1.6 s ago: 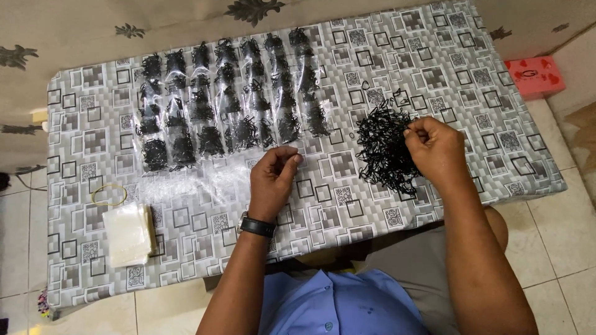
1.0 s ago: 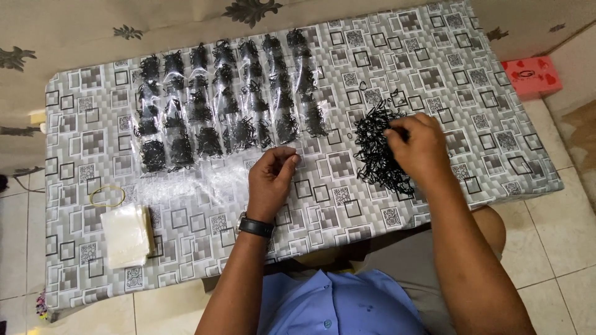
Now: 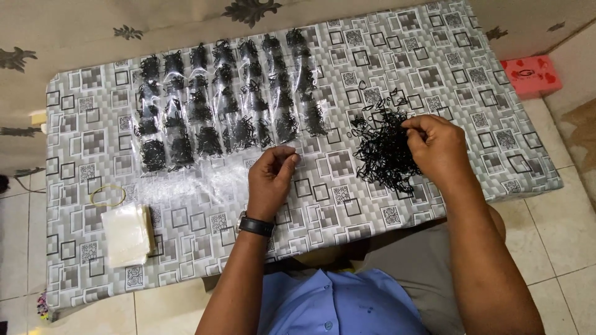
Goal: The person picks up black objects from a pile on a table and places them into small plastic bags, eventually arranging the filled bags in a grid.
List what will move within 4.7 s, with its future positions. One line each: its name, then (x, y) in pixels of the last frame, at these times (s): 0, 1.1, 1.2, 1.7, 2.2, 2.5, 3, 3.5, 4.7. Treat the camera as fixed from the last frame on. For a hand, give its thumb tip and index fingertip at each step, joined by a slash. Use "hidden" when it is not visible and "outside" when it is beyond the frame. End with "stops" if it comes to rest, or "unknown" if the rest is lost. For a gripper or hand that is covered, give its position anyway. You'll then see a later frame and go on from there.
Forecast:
right hand: (408, 134)/(402, 129) (405, 135)/(395, 132) (408, 134)/(395, 131) (400, 134)/(391, 128) (397, 130)/(397, 127) (399, 128)/(392, 123) (405, 128)/(393, 126) (393, 133)/(388, 119) (406, 122)/(401, 110)

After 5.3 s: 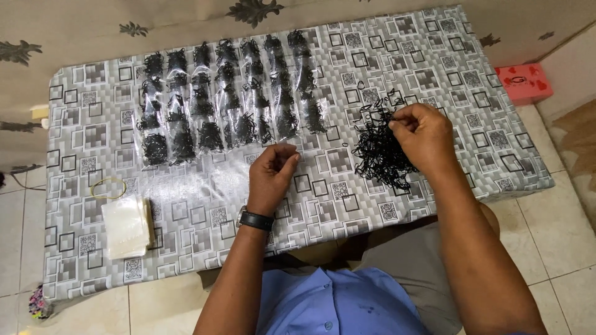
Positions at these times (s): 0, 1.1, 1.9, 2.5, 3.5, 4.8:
small clear plastic bag: (299, 149) (309, 161) (308, 166) (305, 162) (305, 162) (313, 161)
left hand: (296, 156)/(293, 148) (304, 161)/(304, 163) (300, 161)/(303, 172) (305, 168)/(303, 148) (296, 158)/(297, 173) (303, 164)/(303, 148)
right hand: (394, 126)/(392, 119) (341, 160)/(336, 140) (307, 169)/(308, 169) (314, 171)/(307, 158) (317, 165)/(321, 162) (321, 162)/(325, 162)

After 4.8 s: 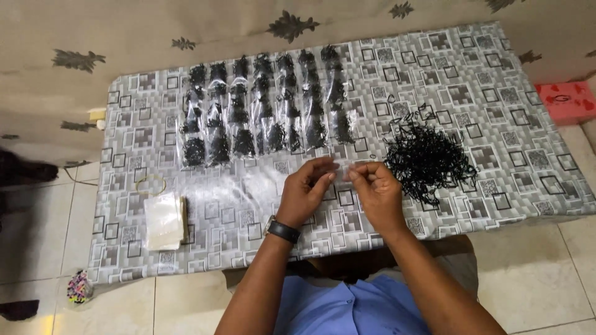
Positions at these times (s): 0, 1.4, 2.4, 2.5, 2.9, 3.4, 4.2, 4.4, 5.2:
small clear plastic bag: (342, 171) (341, 169) (325, 165) (326, 165) (328, 168) stops
pinch of black rubber bands: hidden hidden (378, 155) (359, 149) (344, 151) (340, 152) hidden hidden hidden
left hand: (332, 174)/(333, 158) (351, 188)/(346, 152) (339, 173)/(324, 147) (339, 173)/(324, 147) (339, 174)/(326, 148) stops
right hand: (350, 173)/(354, 173) (348, 181)/(338, 175) (381, 158)/(382, 149) (365, 155)/(362, 146) (351, 157)/(342, 150) (346, 152)/(340, 146) (409, 161)/(411, 154) (407, 155)/(407, 149) (350, 150)/(342, 144)

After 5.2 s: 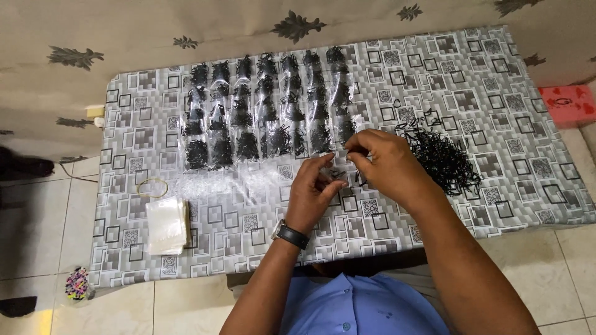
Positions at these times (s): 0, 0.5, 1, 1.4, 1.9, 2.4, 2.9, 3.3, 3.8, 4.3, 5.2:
small clear plastic bag: (332, 174) (331, 171) (306, 157) (312, 159) (327, 170) (333, 176) (334, 177) (336, 176) (334, 175) (336, 176) (337, 172)
left hand: (345, 183)/(331, 154) (344, 181)/(330, 153) (314, 166)/(293, 146) (322, 169)/(303, 148) (338, 179)/(322, 153) (346, 184)/(332, 156) stops
right hand: (355, 157)/(346, 151) (356, 153)/(344, 146) (332, 181)/(323, 177) (362, 198)/(354, 188) (405, 175)/(408, 165) (364, 168)/(359, 164) (355, 170)/(352, 165) (356, 163)/(351, 158) (396, 170)/(396, 160) (363, 161)/(363, 157) (358, 160)/(345, 153)

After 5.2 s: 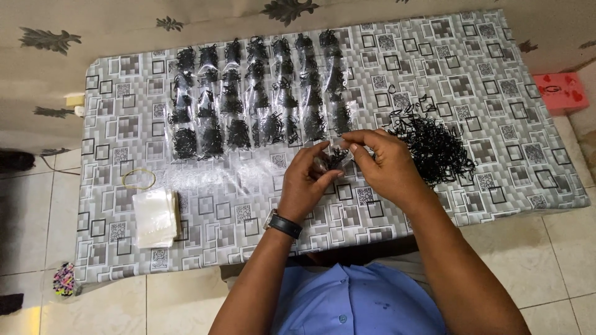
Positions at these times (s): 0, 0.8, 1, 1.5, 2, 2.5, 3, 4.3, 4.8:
small clear plastic bag: (332, 159) (322, 160) (324, 160) (340, 168) (340, 169) (336, 167) (315, 161) (337, 169) (326, 164)
left hand: (342, 173)/(326, 142) (330, 169)/(322, 145) (330, 166)/(328, 153) (344, 178)/(344, 162) (342, 178)/(343, 162) (337, 173)/(336, 158) (315, 160)/(316, 152) (341, 178)/(339, 161) (327, 166)/(327, 158)
right hand: (354, 147)/(341, 139) (404, 164)/(403, 155) (405, 159)/(404, 154) (354, 159)/(350, 152) (353, 155)/(345, 150) (373, 154)/(359, 143) (335, 183)/(340, 168) (369, 157)/(357, 152) (386, 162)/(378, 157)

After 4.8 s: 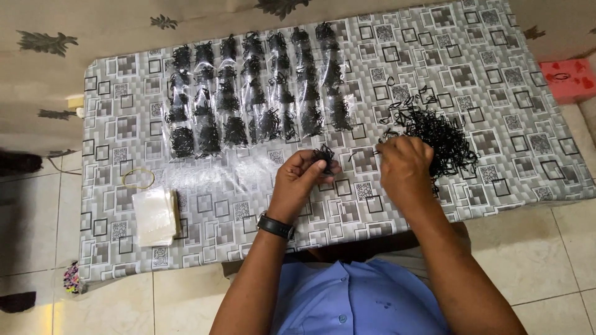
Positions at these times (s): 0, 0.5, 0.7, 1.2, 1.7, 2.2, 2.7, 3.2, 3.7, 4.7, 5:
small clear plastic bag: (323, 159) (333, 164) (336, 166) (336, 165) (328, 164) (311, 154) (317, 160) (320, 162) (317, 156) (329, 165) (329, 165)
left hand: (324, 162)/(324, 153) (339, 174)/(336, 156) (341, 177)/(339, 158) (340, 176)/(339, 158) (332, 171)/(327, 150) (316, 158)/(314, 148) (316, 155)/(318, 153) (318, 160)/(317, 152) (322, 166)/(311, 141) (334, 174)/(328, 147) (332, 175)/(327, 147)
right hand: (385, 156)/(377, 151) (375, 146)/(373, 141) (351, 147)/(348, 143) (356, 150)/(344, 146) (369, 154)/(356, 145) (338, 180)/(342, 164) (345, 171)/(355, 150) (343, 179)/(353, 158) (355, 173)/(362, 153) (349, 149)/(346, 142) (339, 156)/(329, 150)

